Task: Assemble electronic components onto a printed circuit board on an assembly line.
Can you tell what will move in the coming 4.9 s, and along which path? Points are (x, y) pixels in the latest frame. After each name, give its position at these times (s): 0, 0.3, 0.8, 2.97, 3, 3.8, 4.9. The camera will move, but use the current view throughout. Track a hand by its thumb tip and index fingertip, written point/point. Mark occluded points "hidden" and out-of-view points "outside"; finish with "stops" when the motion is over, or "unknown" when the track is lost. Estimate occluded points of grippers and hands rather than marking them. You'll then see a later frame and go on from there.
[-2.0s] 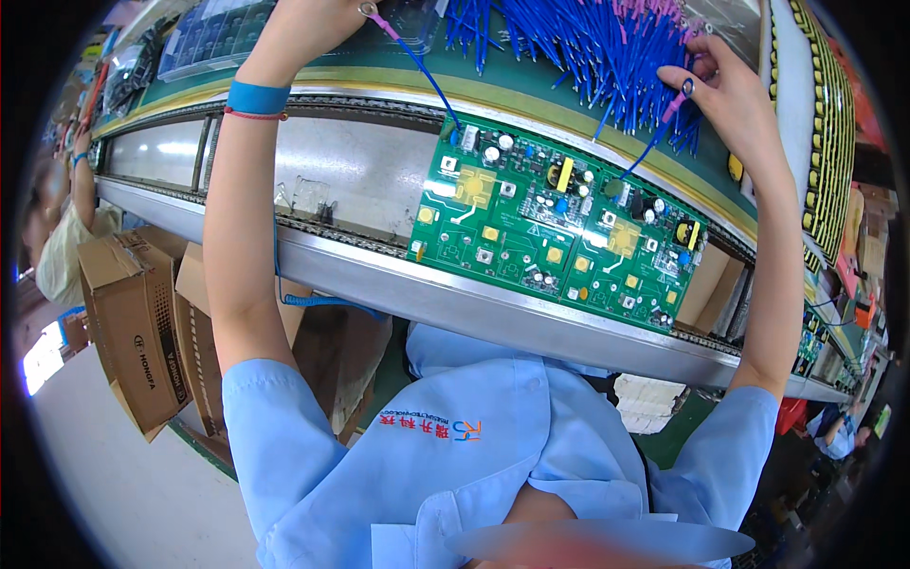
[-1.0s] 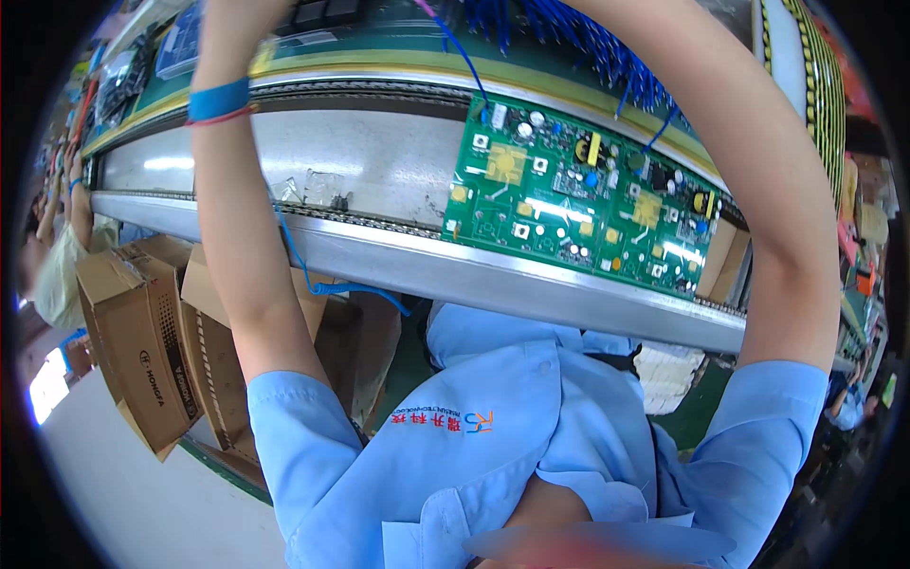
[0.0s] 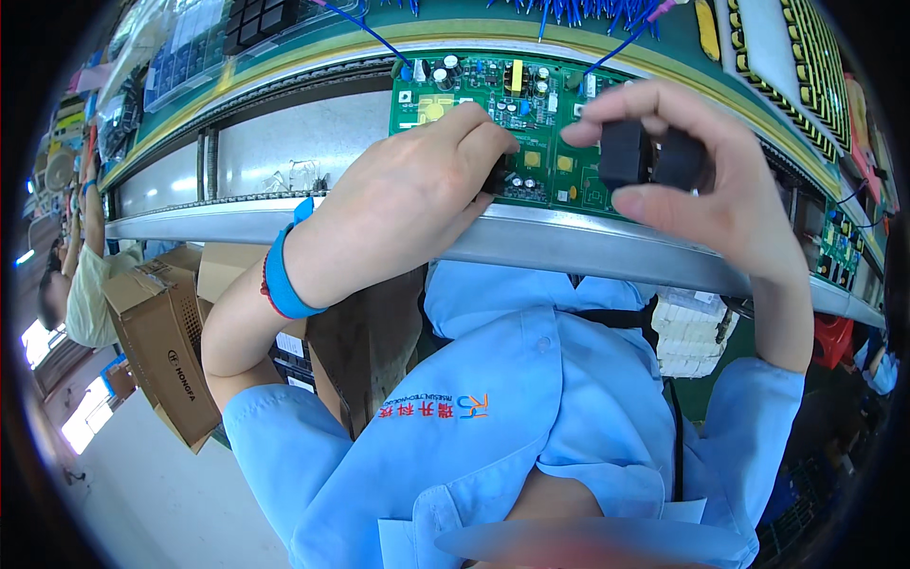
green circuit board panel: (547, 135) (547, 135) (547, 135) (547, 135) (547, 135) (609, 145) (802, 216)
black cube relay: (362, 84) (385, 95) (422, 115) (431, 170) (431, 170) (431, 170) hidden
black cube relay: (623, 152) (618, 186) (612, 192) (608, 190) (608, 190) (608, 190) hidden
black cube relay: (680, 159) (665, 221) hidden (668, 211) (668, 210) (720, 219) hidden
left hand: (474, 198)/(505, 149) (468, 200)/(510, 155) (430, 130)/(463, 74) (404, 171)/(421, 115) (398, 162)/(411, 106) (446, 126)/(453, 97) (549, 144)/(561, 120)
right hand: (620, 211)/(585, 110) (629, 219)/(613, 150) (620, 217)/(599, 158) (673, 232)/(666, 176) (672, 231)/(663, 174) (620, 277)/(614, 228) (741, 206)/(746, 205)

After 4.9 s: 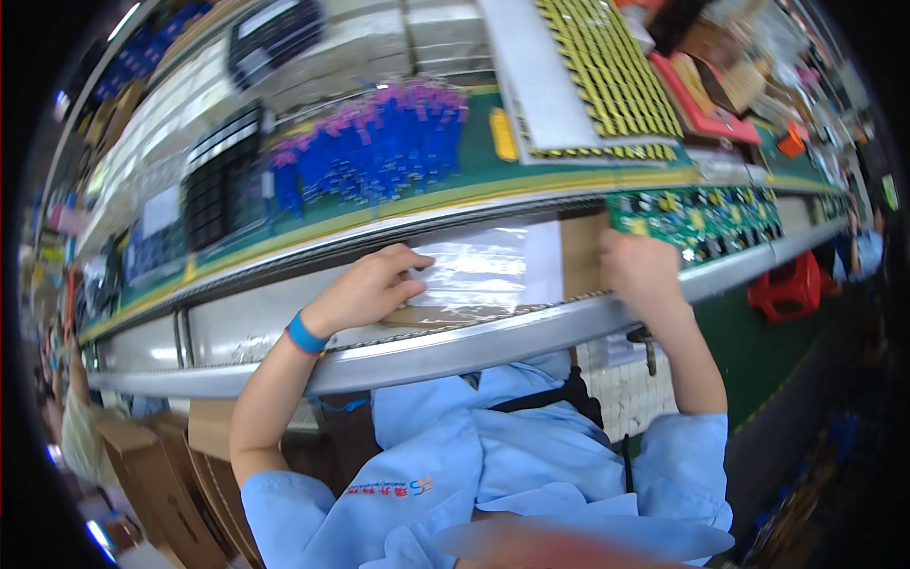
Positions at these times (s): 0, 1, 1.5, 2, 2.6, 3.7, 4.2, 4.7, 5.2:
green circuit board panel: (671, 225) (754, 212) stops
green circuit board panel: hidden hidden hidden hidden hidden (154, 329) (151, 333) (159, 344) (204, 326)
left hand: (422, 287)/(429, 264) (416, 292)/(427, 268) (404, 293)/(413, 272) (397, 292)/(406, 271) (400, 293)/(406, 277) (138, 364)/(127, 361) (142, 367)/(124, 365) (149, 367)/(138, 366) (169, 379)/(150, 350)
right hand: (610, 256)/(613, 253) (707, 211)/(710, 214) (436, 262)/(456, 247) (440, 274)/(458, 257) (439, 284)/(450, 268) (507, 206)/(505, 201) (480, 208)/(480, 202) (485, 222)/(485, 213) (528, 152)/(528, 144)

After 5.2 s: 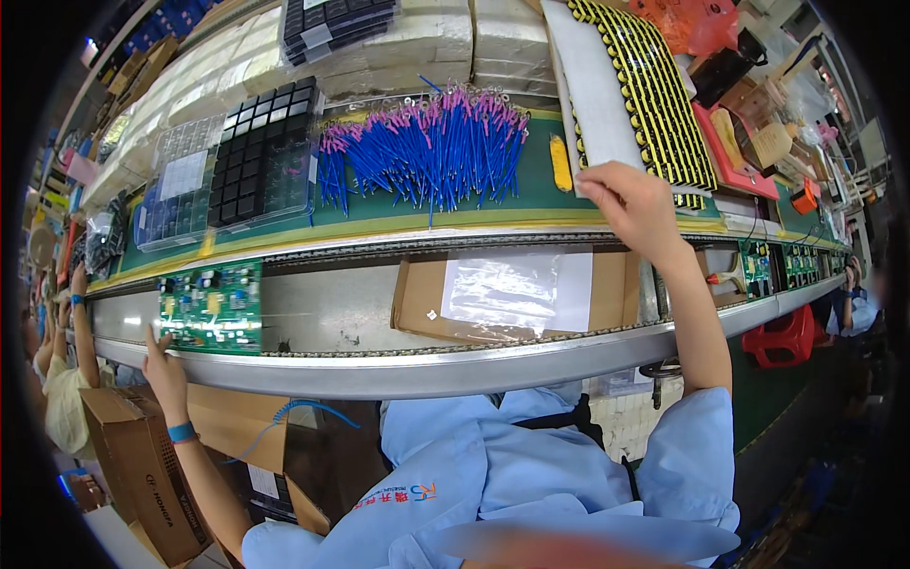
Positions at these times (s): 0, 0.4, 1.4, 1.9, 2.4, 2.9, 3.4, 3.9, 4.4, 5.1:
green circuit board panel: (209, 306) (374, 298) (467, 303) stops
yellow and black transformer: hidden hidden hidden hidden (587, 252) (586, 251) (585, 251) (584, 251) (591, 242) (582, 225)
blue wire with ring terminal: hidden hidden hidden hidden hidden (458, 209) (468, 217) (471, 220) (484, 239) (495, 255)
left hand: (163, 356)/(147, 322) (278, 373)/(275, 316) (361, 149)/(369, 137) (320, 140)/(324, 137) (424, 149)/(434, 139) (442, 210)/(453, 202) (449, 219)/(463, 207) (476, 214)/(476, 213) (452, 226)/(456, 219) (456, 244)/(461, 237)
right hand: (585, 185)/(585, 177) (580, 40)/(582, 14) unknown

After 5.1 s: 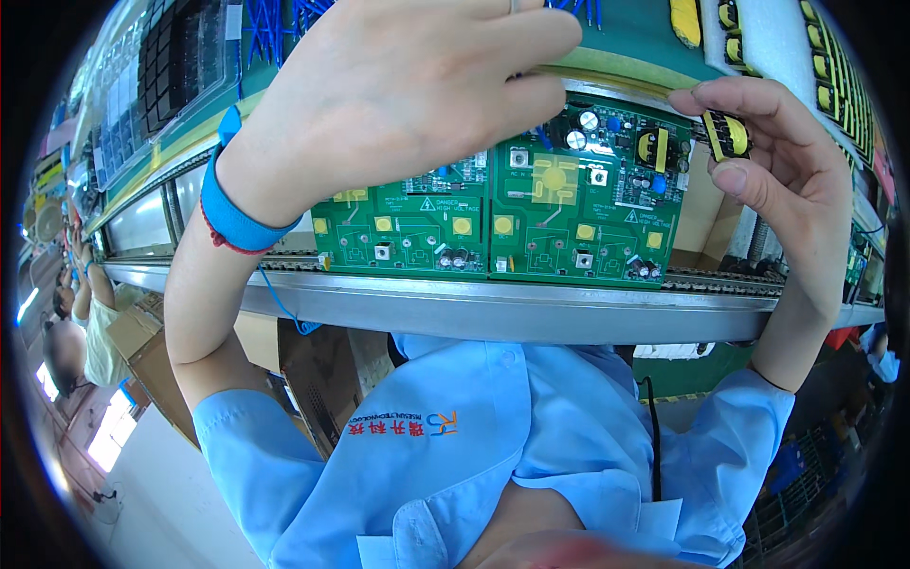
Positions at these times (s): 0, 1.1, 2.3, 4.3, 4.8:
yellow and black transformer: (725, 135) (396, 122) (425, 129) stops
blue wire with ring terminal: (543, 137) hidden hidden (526, 67) (526, 67)
left hand: (466, 105)/(475, 94) (190, 88)/(191, 62) (273, 136)/(276, 147) (189, 11)/outside unknown
right hand: (729, 183)/(699, 93) (442, 129)/(360, 101) (477, 160)/(390, 95) outside unknown

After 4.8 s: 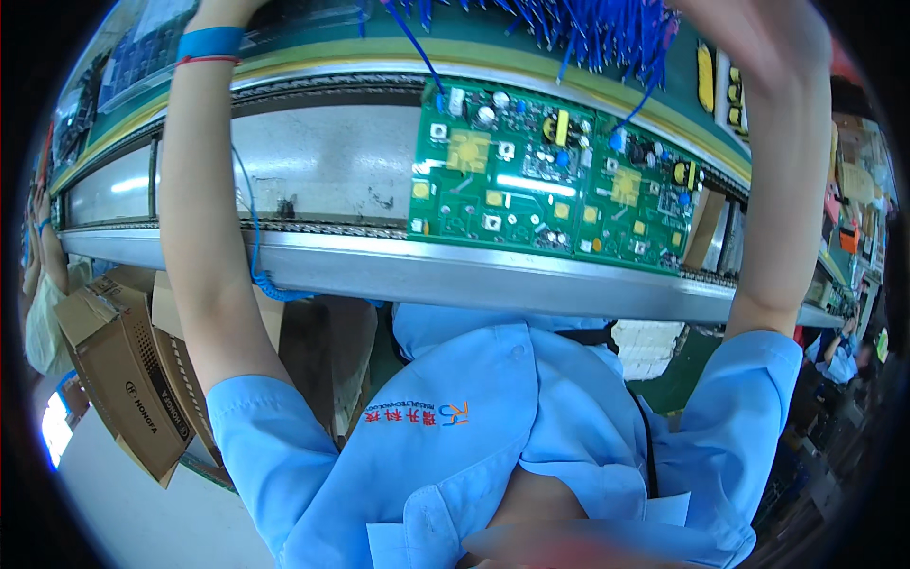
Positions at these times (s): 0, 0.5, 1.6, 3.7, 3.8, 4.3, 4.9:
green circuit board panel: (566, 181) (566, 181) (566, 181) (560, 183) (577, 180) (729, 231) (786, 260)
black cube relay: hidden hidden (692, 268) (663, 253) stops

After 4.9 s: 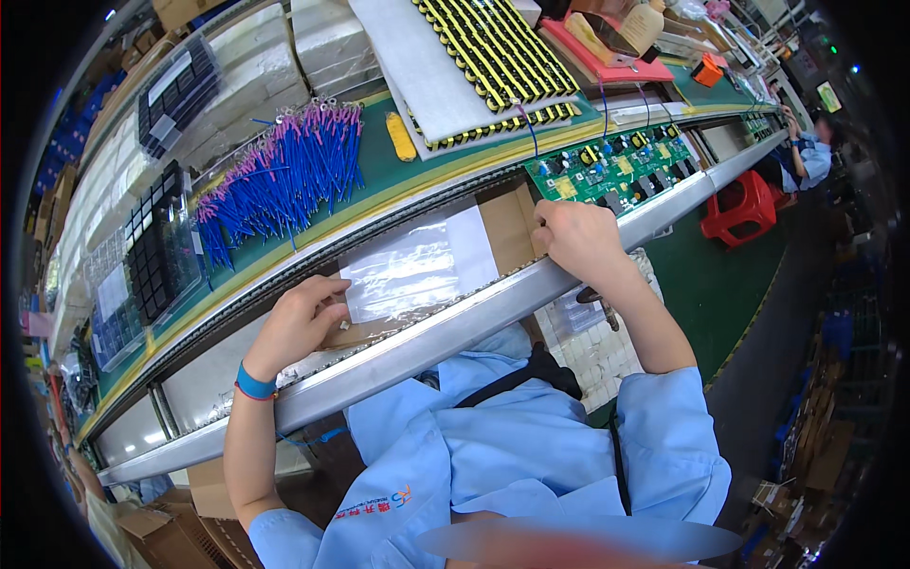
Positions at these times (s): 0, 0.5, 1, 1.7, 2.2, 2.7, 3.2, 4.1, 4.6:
green circuit board panel: (614, 171) (656, 152) (689, 139) (664, 150) stops
green circuit board panel: hidden hidden hidden hidden hidden hidden hidden (142, 411) (149, 430)
left hand: (342, 309)/(347, 284) (363, 305)/(363, 287) (371, 305)/(372, 281) (387, 297)/(386, 275) (373, 314)/(372, 293) (373, 316)/(363, 302) (369, 295)/(363, 291) (113, 422)/(105, 421) (140, 456)/(129, 455)
right hand: (541, 231)/(546, 225) (619, 182)/(619, 173) (654, 153)/(654, 149) (411, 198)/(389, 184) (404, 208)/(380, 195) (414, 201)/(389, 187) (426, 184)/(397, 174) (425, 175)/(400, 164) (394, 185)/(361, 179)

